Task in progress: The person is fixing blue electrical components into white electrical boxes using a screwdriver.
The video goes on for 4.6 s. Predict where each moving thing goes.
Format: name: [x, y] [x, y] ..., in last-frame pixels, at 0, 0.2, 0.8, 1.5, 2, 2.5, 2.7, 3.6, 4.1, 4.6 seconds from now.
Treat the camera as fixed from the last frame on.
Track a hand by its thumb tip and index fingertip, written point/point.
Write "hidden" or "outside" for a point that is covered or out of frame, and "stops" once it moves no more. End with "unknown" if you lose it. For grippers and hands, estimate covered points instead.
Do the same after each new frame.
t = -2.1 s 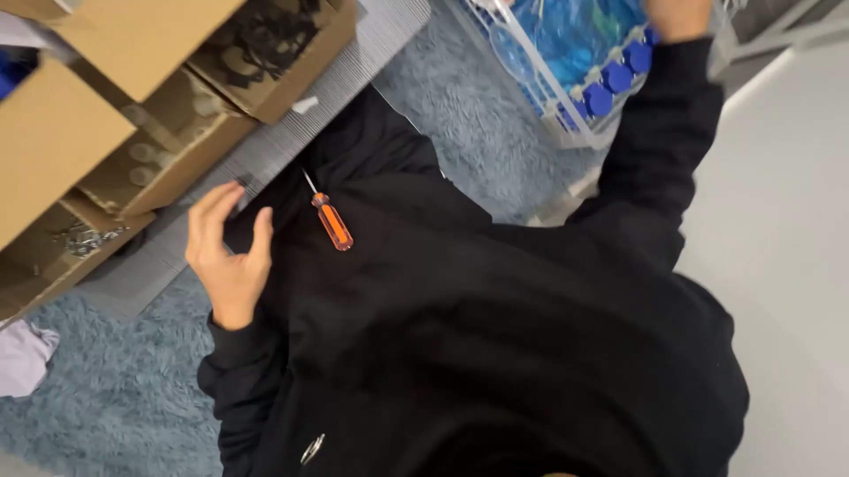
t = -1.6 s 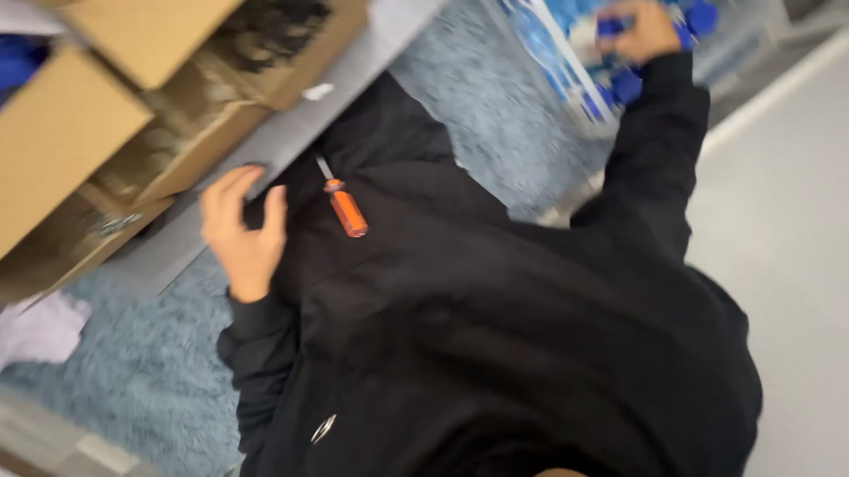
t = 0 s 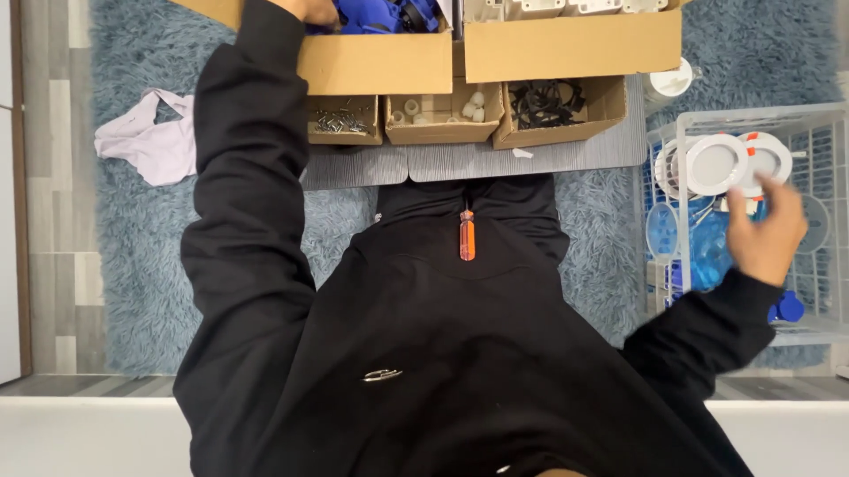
blue and black socket insert: hidden hidden [438, 127] [451, 168] [452, 167] [451, 167] [454, 158] stops
black rubber gasket: hidden hidden hidden hidden [539, 103] [553, 106] [492, 170] [468, 189] [464, 169] [462, 158]
left hand: outside/[347, 2] outside/[349, 12] [431, 145]/[455, 92] [473, 185]/[458, 165] [475, 187]/[456, 164] [476, 190]/[456, 160] [477, 195]/[469, 170] [452, 185]/[454, 178] [451, 177]/[456, 178] [450, 163]/[452, 164]
right hand: [729, 197]/[756, 181] [708, 129]/[718, 99] [533, 111]/[533, 113] [531, 112]/[546, 125] [538, 109]/[545, 92] [568, 121]/[570, 106] [522, 155]/[516, 155] [482, 183]/[480, 179] [479, 183]/[479, 180] [477, 165]/[476, 164]

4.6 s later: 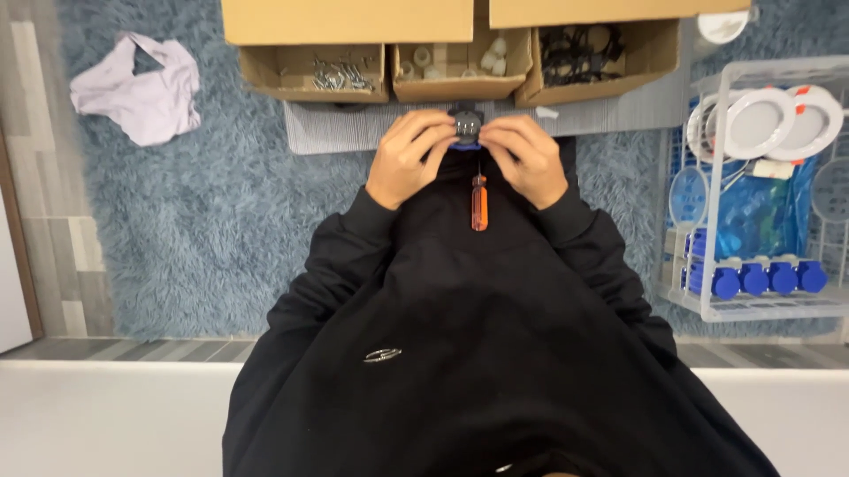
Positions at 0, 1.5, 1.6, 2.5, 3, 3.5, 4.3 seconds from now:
blue and black socket insert: [466, 129] [464, 131] [464, 132] [474, 146] [484, 154] [481, 162] [484, 155]
black rubber gasket: [467, 125] [465, 127] [465, 128] [475, 141] [484, 150] [480, 158] [484, 152]
left hand: [453, 131]/[455, 131] [465, 152]/[442, 133] [466, 151]/[444, 129] [471, 162]/[467, 129] [479, 173]/[475, 138] [467, 155]/[465, 146] [462, 151]/[470, 136]
right hand: [483, 133]/[482, 132] [481, 145]/[477, 142] [482, 144]/[476, 142] [496, 136]/[494, 126] [501, 141]/[505, 138] [498, 152]/[502, 148] [506, 142]/[507, 135]

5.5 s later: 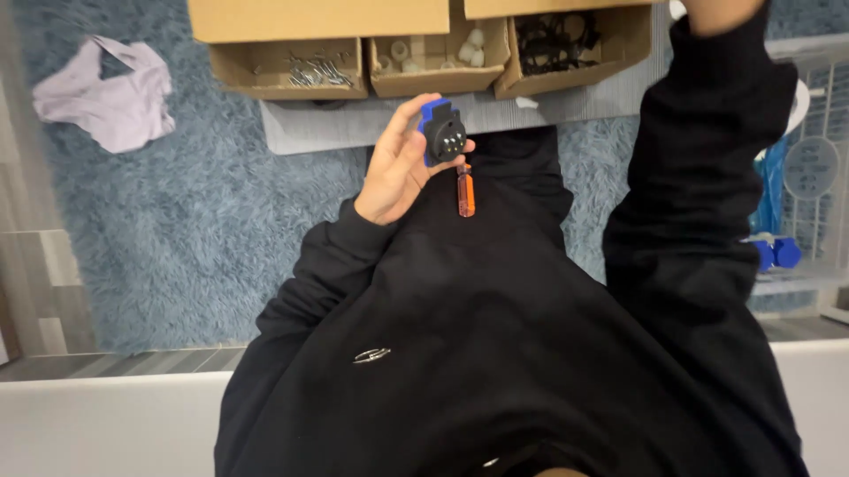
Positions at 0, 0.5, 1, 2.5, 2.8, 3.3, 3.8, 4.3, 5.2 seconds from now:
blue and black socket insert: [443, 133] [434, 129] [410, 123] [474, 174] [467, 173] [426, 151] [419, 139] [420, 137] [420, 151]
black rubber gasket: [440, 130] [436, 126] [411, 121] hidden hidden hidden hidden hidden hidden
white electrical box: hidden hidden outside [502, 167] [496, 166] [440, 131] [434, 125] [434, 121] [435, 129]
left hand: [428, 138]/[440, 100] [424, 144]/[422, 96] [396, 138]/[401, 89] [483, 201]/[477, 148] [474, 189]/[478, 146] [441, 159]/[428, 102] [427, 143]/[423, 107] [430, 139]/[422, 104] [440, 152]/[424, 107]

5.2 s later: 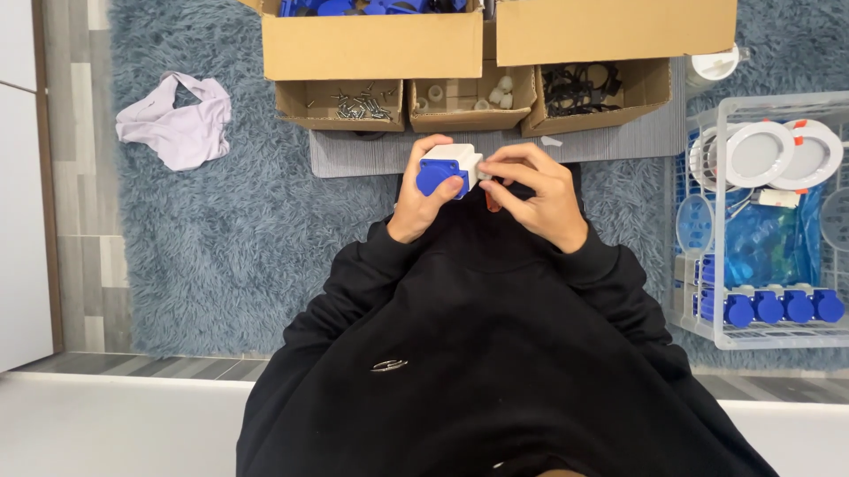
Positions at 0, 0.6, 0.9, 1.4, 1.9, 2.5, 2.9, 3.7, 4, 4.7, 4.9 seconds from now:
orange-handled screwdriver: [492, 200] [492, 200] [492, 200] [490, 197] [487, 195] [495, 185] [529, 199] [449, 97] [394, 99] [474, 103] [496, 116]
blue and black socket insert: [442, 179] [447, 183] [459, 189] [477, 205] [451, 163] [470, 152] [465, 148] stops
white electrical box: [456, 160] [457, 162] [458, 163] [469, 177] [455, 179] [463, 166] stops
small metal screw: hidden hidden hidden hidden hidden hidden hidden hidden hidden [358, 92] [372, 106]
left hand: [460, 181]/[448, 140] [474, 191]/[452, 145] [489, 199]/[454, 149] [502, 207]/[459, 150] [475, 196]/[452, 141] [483, 178]/[463, 130] [478, 180]/[453, 134] [352, 139]/[324, 115] [348, 130]/[333, 113] [364, 114]/[346, 82] [375, 112]/[369, 91]
right hand: [484, 181]/[482, 170] [487, 179]/[483, 173] [486, 177]/[484, 166] [497, 162]/[487, 159] [511, 210]/[484, 211] [502, 204]/[489, 190] [554, 218]/[552, 199] [507, 89]/[541, 65] [414, 109]/[411, 95] [503, 112]/[545, 92] [528, 125]/[578, 105]

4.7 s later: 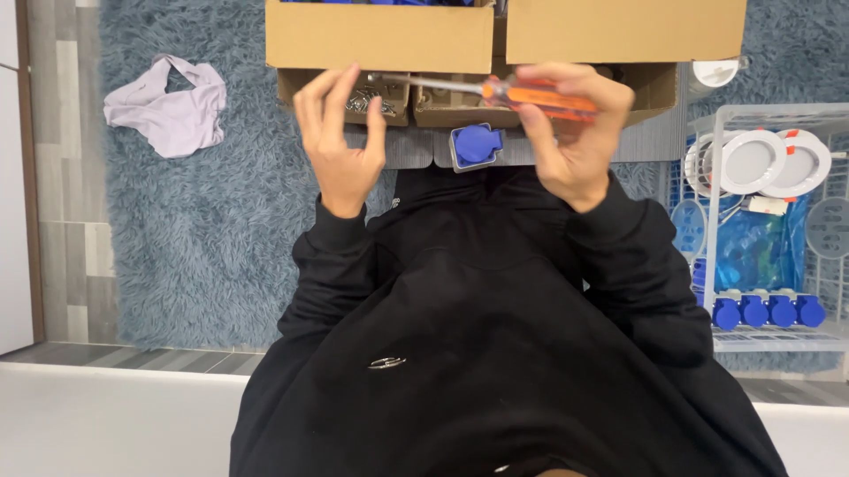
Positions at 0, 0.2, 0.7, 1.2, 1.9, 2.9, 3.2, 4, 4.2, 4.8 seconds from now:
orange-handled screwdriver: [501, 93] [521, 106] [535, 115] [543, 117] [598, 114] [566, 79] [556, 68] [536, 68] stops
small metal screw: [371, 77] [385, 92] [382, 107] [383, 110] [431, 137] [480, 128] [496, 125] [491, 131] stops
left hand: [373, 101]/[357, 66] [385, 99]/[380, 77] [378, 110]/[374, 100] [374, 119]/[368, 109] [425, 146]/[415, 138] [489, 162]/[479, 142] stops
right hand: [518, 105]/[565, 86] [544, 119]/[598, 101] [572, 123]/[624, 107] [585, 127]/[641, 113] [618, 111]/[715, 63] unknown

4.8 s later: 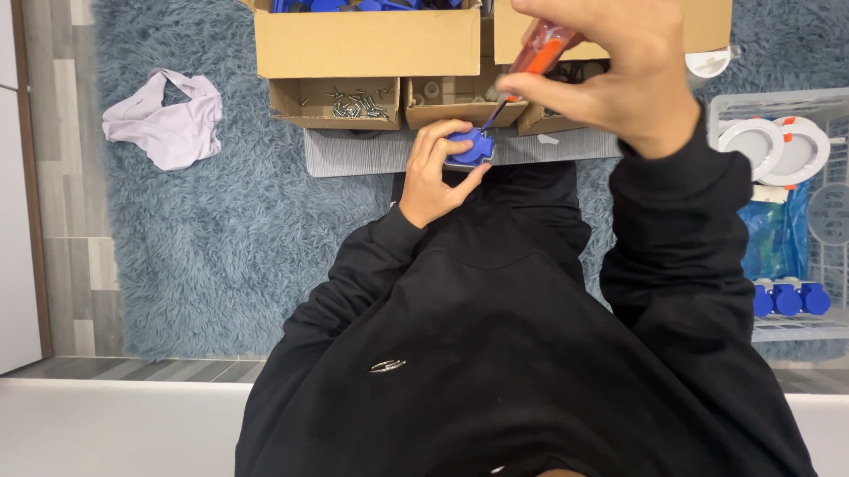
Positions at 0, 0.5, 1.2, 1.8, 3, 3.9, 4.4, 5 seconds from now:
orange-handled screwdriver: [527, 70] [514, 76] [515, 83] [526, 87] [525, 93] [523, 99] [523, 90] [462, 81]
right hand: [501, 84]/[520, 5] [516, 74]/outside [491, 85]/[506, 10] [464, 87]/[511, 31] [548, 106]/[518, 8] [545, 108]/[514, 33] [497, 110]/[518, 47] [476, 87]/[510, 48]

